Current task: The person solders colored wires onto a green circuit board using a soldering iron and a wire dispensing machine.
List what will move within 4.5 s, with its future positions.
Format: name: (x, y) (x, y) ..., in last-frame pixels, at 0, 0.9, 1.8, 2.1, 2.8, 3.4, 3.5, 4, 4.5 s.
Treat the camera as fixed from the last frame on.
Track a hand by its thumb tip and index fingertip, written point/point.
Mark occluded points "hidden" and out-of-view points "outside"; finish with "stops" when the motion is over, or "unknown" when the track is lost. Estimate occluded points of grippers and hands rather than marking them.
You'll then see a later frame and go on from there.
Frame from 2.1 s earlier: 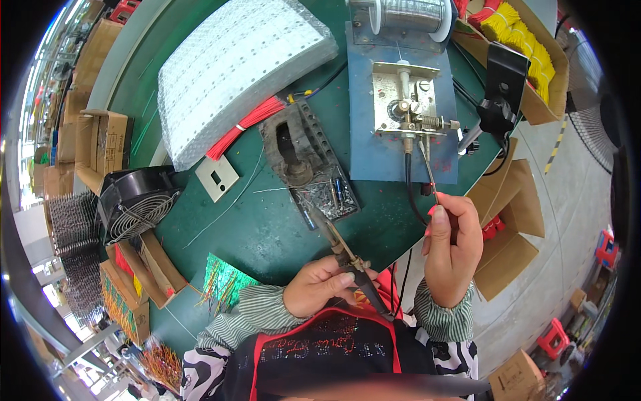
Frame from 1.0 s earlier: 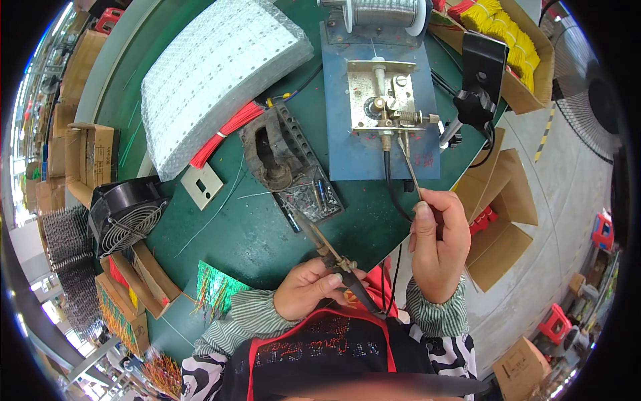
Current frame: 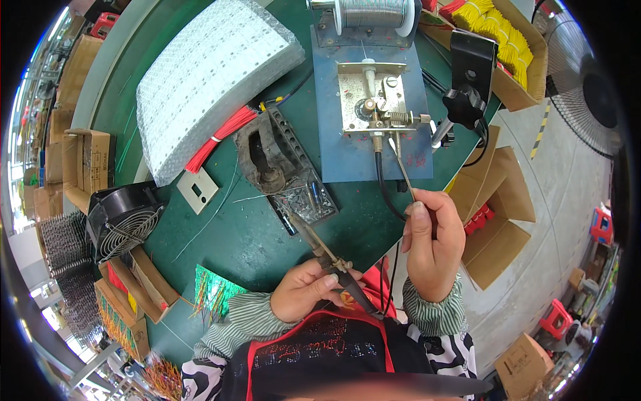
screwdriver with red and blue handle: (414, 198) (413, 195) (417, 195) (416, 193) (427, 201) stops
right hand: (417, 208)/(414, 198) (424, 205)/(415, 191) (427, 204)/(419, 189) (427, 203)/(420, 188) (424, 211)/(426, 193) (422, 208)/(425, 188) stops

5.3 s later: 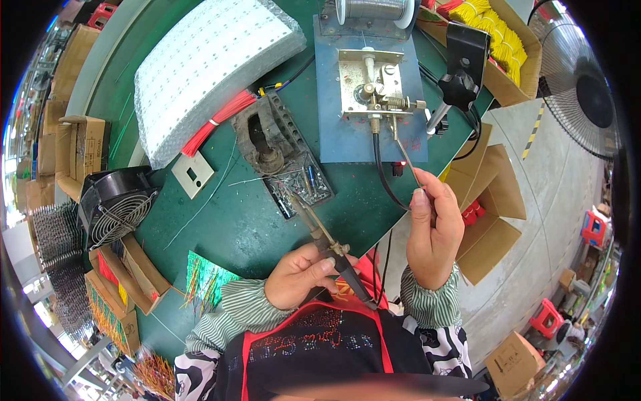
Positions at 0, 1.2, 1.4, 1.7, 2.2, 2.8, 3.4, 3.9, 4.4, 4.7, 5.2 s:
right hand: (422, 194)/(418, 175) (418, 192)/(418, 173) (405, 197)/(409, 176) (405, 198)/(409, 178) (409, 198)/(411, 178) (409, 195)/(410, 177) (409, 194)/(405, 177) (415, 193)/(409, 177) stops

